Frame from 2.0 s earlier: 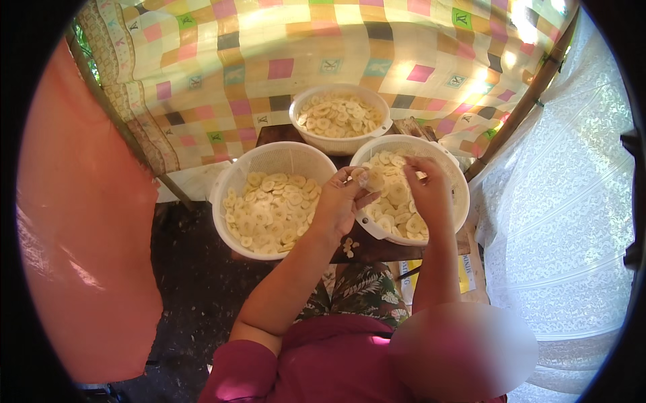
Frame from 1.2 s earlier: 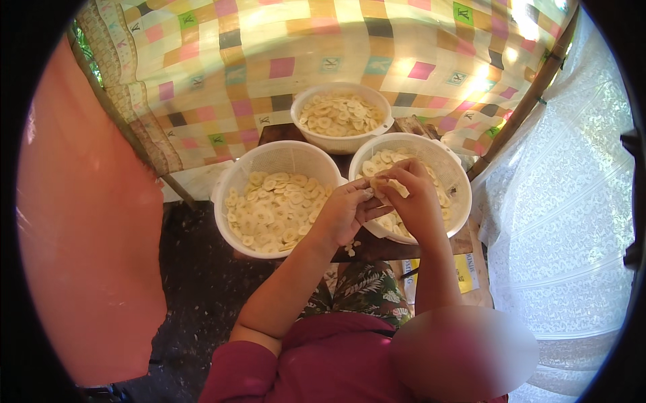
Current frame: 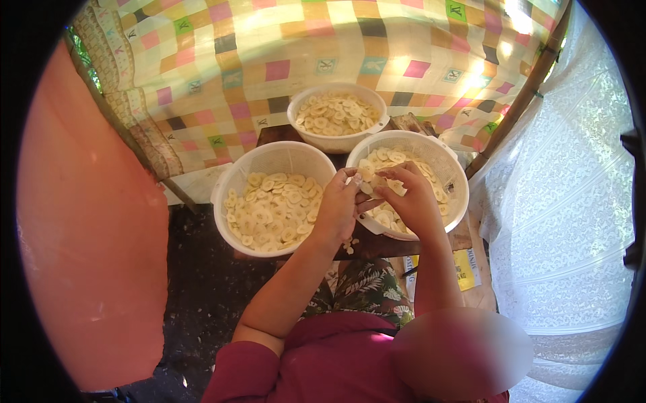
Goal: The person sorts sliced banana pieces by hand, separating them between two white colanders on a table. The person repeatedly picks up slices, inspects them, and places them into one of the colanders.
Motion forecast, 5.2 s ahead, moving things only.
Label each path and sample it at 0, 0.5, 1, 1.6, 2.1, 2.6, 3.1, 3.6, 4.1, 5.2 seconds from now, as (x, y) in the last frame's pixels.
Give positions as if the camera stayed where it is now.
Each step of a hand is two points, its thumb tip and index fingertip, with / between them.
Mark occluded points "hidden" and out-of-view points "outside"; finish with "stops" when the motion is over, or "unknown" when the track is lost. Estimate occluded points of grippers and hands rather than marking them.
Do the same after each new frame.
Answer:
bunch of banana slices: (369, 179) (371, 182) (374, 183) (396, 176) (410, 171) hidden hidden hidden hidden hidden
bunch of banana slices: hidden hidden hidden hidden hidden hidden hidden (274, 185) (265, 158) (310, 166)
left hand: (357, 177)/(365, 171) (359, 177)/(361, 169) (365, 181)/(363, 168) (386, 174)/(391, 156) (401, 167)/(407, 158) (366, 170)/(372, 149) (275, 190)/(294, 178) (266, 187)/(280, 174) (261, 158)/(270, 145) (297, 171)/(302, 156)
right hand: (381, 187)/(384, 175) (413, 171)/(419, 159) (389, 186)/(391, 178) (409, 180)/(413, 172) (426, 175)/(430, 166) (442, 160)/(443, 159) (422, 165)/(424, 162) (411, 170)/(412, 167) (354, 176)/(351, 168) (320, 193)/(327, 180)

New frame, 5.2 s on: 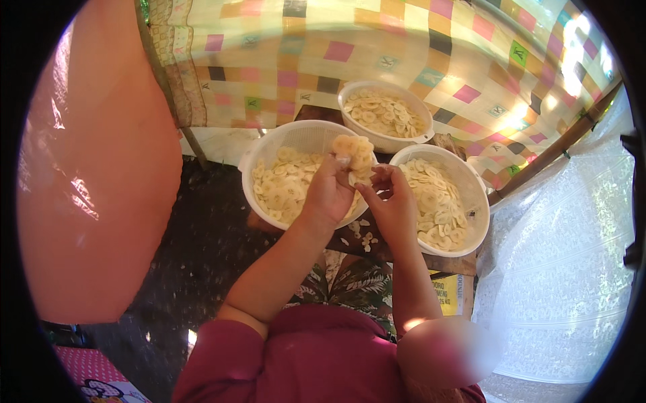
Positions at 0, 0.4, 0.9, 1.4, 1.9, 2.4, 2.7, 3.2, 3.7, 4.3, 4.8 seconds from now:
bunch of banana slices: (354, 155) (393, 153) (402, 159) (406, 160) (405, 156) (411, 161) (404, 162) (415, 177) (416, 182) (417, 183) (419, 187)
left hand: (341, 156)/(348, 143) (385, 149)/(393, 135) (397, 157)/(405, 145) (403, 164)/(407, 148) (404, 159)/(406, 142) (410, 166)/(408, 147) (404, 169)/(402, 151) (415, 186)/(410, 163) (409, 183)/(416, 170) (409, 184)/(416, 171) (412, 190)/(422, 175)
right hand: (362, 184)/(371, 174) (435, 173)/(444, 166) (410, 194)/(414, 183) (420, 190)/(423, 183) (440, 185)/(445, 181) (428, 187)/(433, 177) (437, 190)/(440, 179) (437, 187)/(443, 175) (432, 186)/(437, 181) (452, 182)/(457, 176) (422, 187)/(426, 173)

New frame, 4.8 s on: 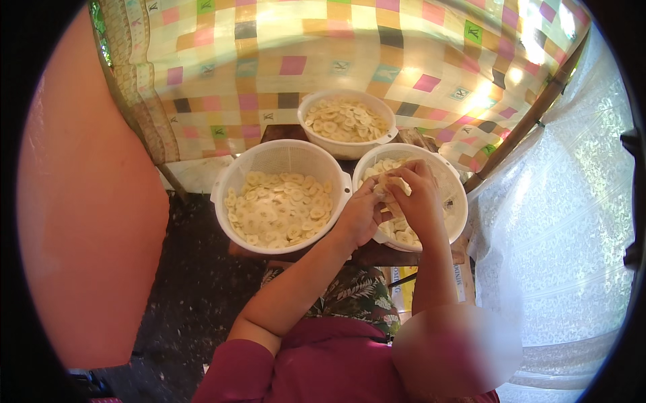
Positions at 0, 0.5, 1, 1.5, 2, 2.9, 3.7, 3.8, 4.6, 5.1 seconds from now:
left hand: (382, 191)/(390, 174) (382, 192)/(391, 175) (384, 188)/(392, 175) (393, 205)/(388, 171) (391, 202)/(386, 173) (379, 191)/(381, 171) (377, 187)/(384, 173) (377, 187)/(384, 173) stops
right hand: (391, 188)/(392, 173) (392, 188)/(397, 176) (419, 170)/(425, 162) (395, 198)/(400, 190) (426, 178)/(433, 165) (403, 201)/(406, 196) (401, 195)/(408, 189) (402, 195)/(409, 189) (422, 168)/(423, 165) (426, 162)/(429, 159)

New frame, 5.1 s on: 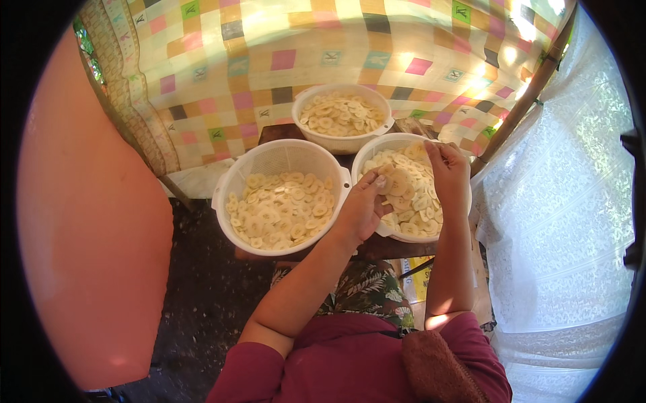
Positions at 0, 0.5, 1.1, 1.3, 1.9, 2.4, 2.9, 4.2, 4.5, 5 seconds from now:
left hand: (382, 177)/(390, 167) (388, 182)/(393, 166) (393, 193)/(385, 163) (393, 194)/(385, 164) (392, 194)/(383, 163) (392, 190)/(387, 165) (392, 187)/(392, 170) (378, 171)/(393, 170) (383, 172)/(394, 168) (387, 175)/(393, 169)
right hand: (425, 150)/(428, 147) (413, 151)/(415, 147) (391, 179)/(394, 169) (415, 161)/(423, 149) (404, 180)/(407, 173) (401, 185)/(408, 172) (416, 176)/(423, 160) (409, 164)/(412, 161) (420, 153)/(422, 148) (408, 165)/(404, 166)

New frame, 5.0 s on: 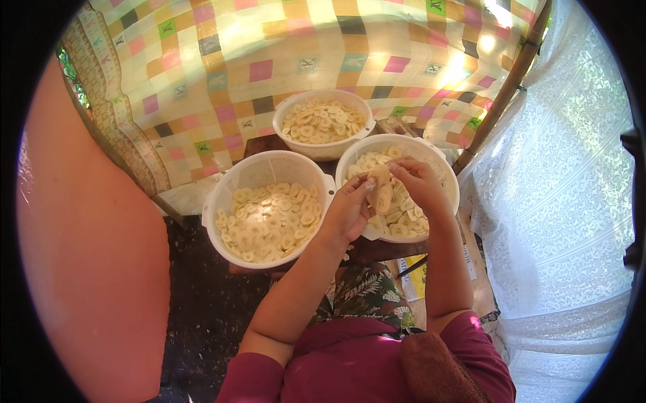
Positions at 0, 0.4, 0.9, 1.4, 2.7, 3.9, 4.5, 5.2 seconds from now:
left hand: (370, 179)/(376, 172) (370, 179)/(375, 171) (367, 178)/(373, 169) (373, 191)/(372, 167) (380, 198)/(366, 166) (369, 190)/(362, 166) stops
right hand: (391, 167)/(388, 167) (397, 162)/(397, 162) (421, 139)/(425, 138) (416, 151)/(417, 150) (391, 198)/(395, 193) (407, 177)/(410, 167) (412, 179)/(415, 172) (425, 171)/(426, 157)

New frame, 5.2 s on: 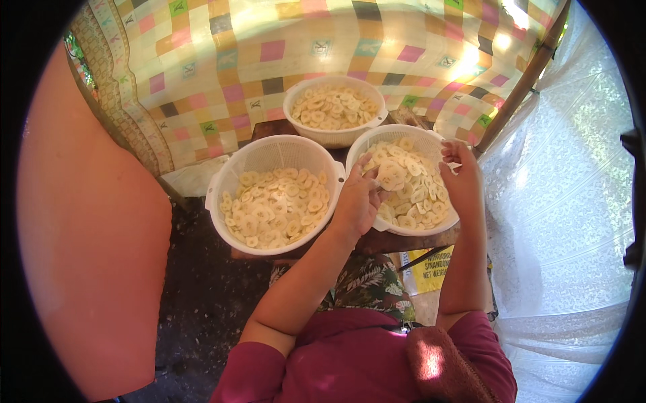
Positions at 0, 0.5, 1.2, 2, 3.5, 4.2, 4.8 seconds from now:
left hand: (377, 182)/(371, 155) (382, 188)/(371, 155) (390, 187)/(375, 156) (396, 192)/(377, 154) (386, 180)/(385, 161) (393, 180)/(391, 165) (396, 180)/(391, 165)
right hand: (438, 164)/(439, 150) (393, 187)/(399, 180) (403, 188)/(400, 170) (429, 172)/(433, 158) (402, 184)/(398, 172) (418, 168)/(415, 159) (415, 169)/(410, 160)

